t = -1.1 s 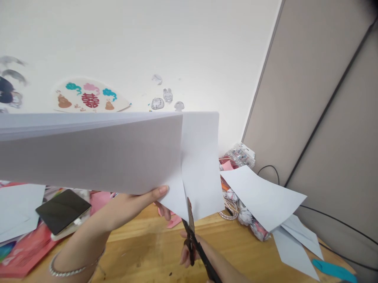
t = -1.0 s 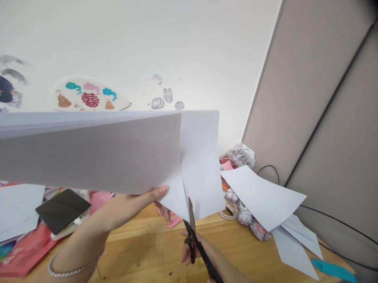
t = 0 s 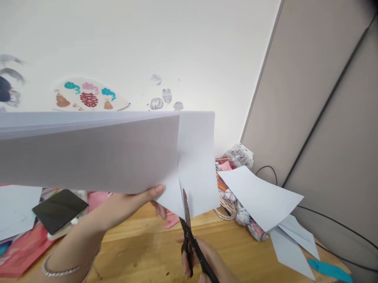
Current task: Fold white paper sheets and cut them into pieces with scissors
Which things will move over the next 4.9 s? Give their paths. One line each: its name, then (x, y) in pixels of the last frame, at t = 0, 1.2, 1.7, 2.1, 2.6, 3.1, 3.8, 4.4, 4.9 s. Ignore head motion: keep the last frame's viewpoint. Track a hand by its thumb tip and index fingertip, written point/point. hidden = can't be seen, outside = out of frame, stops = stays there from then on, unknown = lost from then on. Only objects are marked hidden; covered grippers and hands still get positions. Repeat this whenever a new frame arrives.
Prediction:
white paper sheets: (136, 153) (138, 154) (138, 155) (141, 157) (145, 159) (157, 165) (170, 167) (165, 163) (173, 171)
black-handled scissors: (188, 231) (193, 228) (194, 227) (199, 226) (201, 229) (206, 227) (209, 233) (211, 216) (206, 208)
left hand: (166, 188)/(164, 214) (173, 189)/(170, 220) (173, 187)/(171, 219) unknown
right hand: (197, 282)/(178, 242) (199, 271)/(182, 245) (195, 273)/(185, 247) (201, 262)/(185, 238) (196, 260)/(189, 242) (200, 252)/(195, 244) (196, 252)/(195, 243) (243, 244)/(204, 242) (203, 239)/(198, 230)

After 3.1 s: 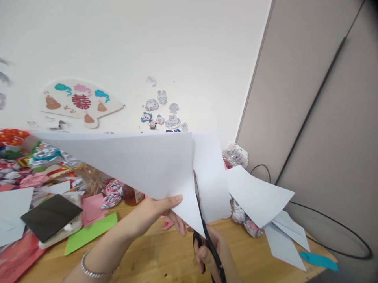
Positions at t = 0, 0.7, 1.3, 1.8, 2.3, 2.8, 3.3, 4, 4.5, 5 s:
white paper sheets: (155, 167) (167, 169) (163, 165) (170, 172) (175, 177) (174, 178) (174, 180) (182, 189) (187, 193) (183, 191)
black-handled scissors: (204, 226) (207, 232) (209, 216) (204, 207) (214, 220) (213, 219) (211, 217) (216, 216) (216, 205) (213, 210)
left hand: (184, 198)/(192, 220) (182, 184)/(189, 193) (182, 184)/(183, 188) (186, 189)/(187, 190) (196, 197)/(196, 225) (196, 198)/(199, 221) (197, 200)/(202, 216) (203, 206)/(210, 226) (206, 208)/(215, 220) (202, 207)/(211, 222)
right hand: (199, 250)/(193, 244) (195, 251)/(193, 243) (239, 239)/(202, 241) (201, 237)/(196, 229) (199, 223)/(191, 232) (199, 228)/(190, 229) (196, 217)/(192, 223) (202, 214)/(197, 229) (208, 205)/(200, 210) (200, 209)/(201, 217)

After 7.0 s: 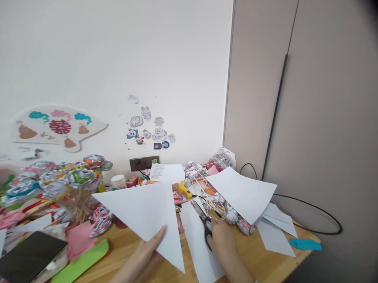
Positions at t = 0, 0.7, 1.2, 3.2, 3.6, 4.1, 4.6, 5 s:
white paper sheets: (152, 214) (160, 212) (152, 206) (148, 222) (150, 223) (152, 224) (149, 203) (153, 226)
left hand: (168, 225)/(173, 221) (155, 221)/(158, 213) (144, 220)/(140, 212) (134, 224)/(137, 222) (137, 225)/(139, 223) (137, 225)/(140, 222) (133, 223)/(142, 224) unknown
right hand: (213, 233)/(208, 221) (169, 208)/(163, 203) (177, 199)/(176, 192) unknown

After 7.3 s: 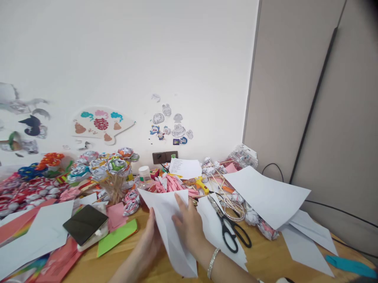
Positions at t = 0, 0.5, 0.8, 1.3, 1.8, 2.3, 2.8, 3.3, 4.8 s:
white paper sheets: (170, 228) (158, 231) (159, 235) (169, 238) (170, 239) (170, 240) (171, 240) (171, 241) (173, 246)
right hand: (178, 217)/(178, 195) (174, 218)/(174, 199) (176, 216)/(177, 198) (179, 205)/(172, 200) (178, 209)/(178, 211) (177, 210)/(182, 192) (177, 209)/(182, 190) (178, 207)/(181, 191) (176, 211)/(174, 208)

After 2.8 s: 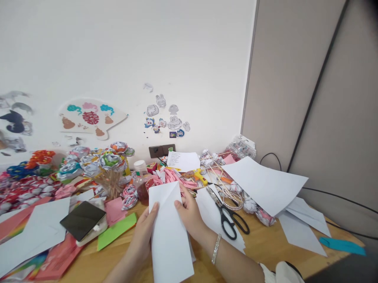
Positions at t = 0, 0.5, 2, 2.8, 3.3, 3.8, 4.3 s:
white paper sheets: (170, 232) (170, 233) (172, 238) (176, 230) (178, 226) (180, 219) (184, 212)
left hand: (163, 205)/(164, 205) (161, 204)/(164, 202) (156, 201)/(157, 208) (166, 206)/(165, 213) (171, 211)/(172, 214) (176, 217)/(177, 218) (181, 228)/(179, 232)
right hand: (175, 202)/(179, 183) (176, 200)/(179, 184) (174, 204)/(172, 201) (181, 199)/(180, 197) (184, 196)/(184, 193) (188, 190)/(187, 187) (193, 186)/(192, 182)

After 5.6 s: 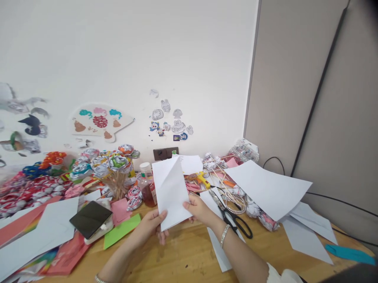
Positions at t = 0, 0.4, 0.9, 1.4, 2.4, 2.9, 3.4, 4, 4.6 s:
white paper sheets: (171, 193) (168, 199) (166, 208) (160, 227) (165, 205) (176, 189) (161, 198) (170, 203) (171, 195)
left hand: (170, 211)/(169, 222) (165, 205)/(167, 210) (158, 202)/(158, 206) (142, 197)/(142, 203) (157, 202)/(159, 204) (167, 207)/(164, 199) (171, 210)/(164, 196) (166, 215)/(163, 214) (162, 201)/(160, 200)
right hand: (182, 203)/(182, 206) (177, 210)/(180, 212) (173, 219)/(176, 222) (171, 238)/(176, 239) (176, 211)/(177, 215) (182, 201)/(179, 199) (167, 226)/(167, 207) (191, 199)/(185, 196) (236, 229)/(230, 214)

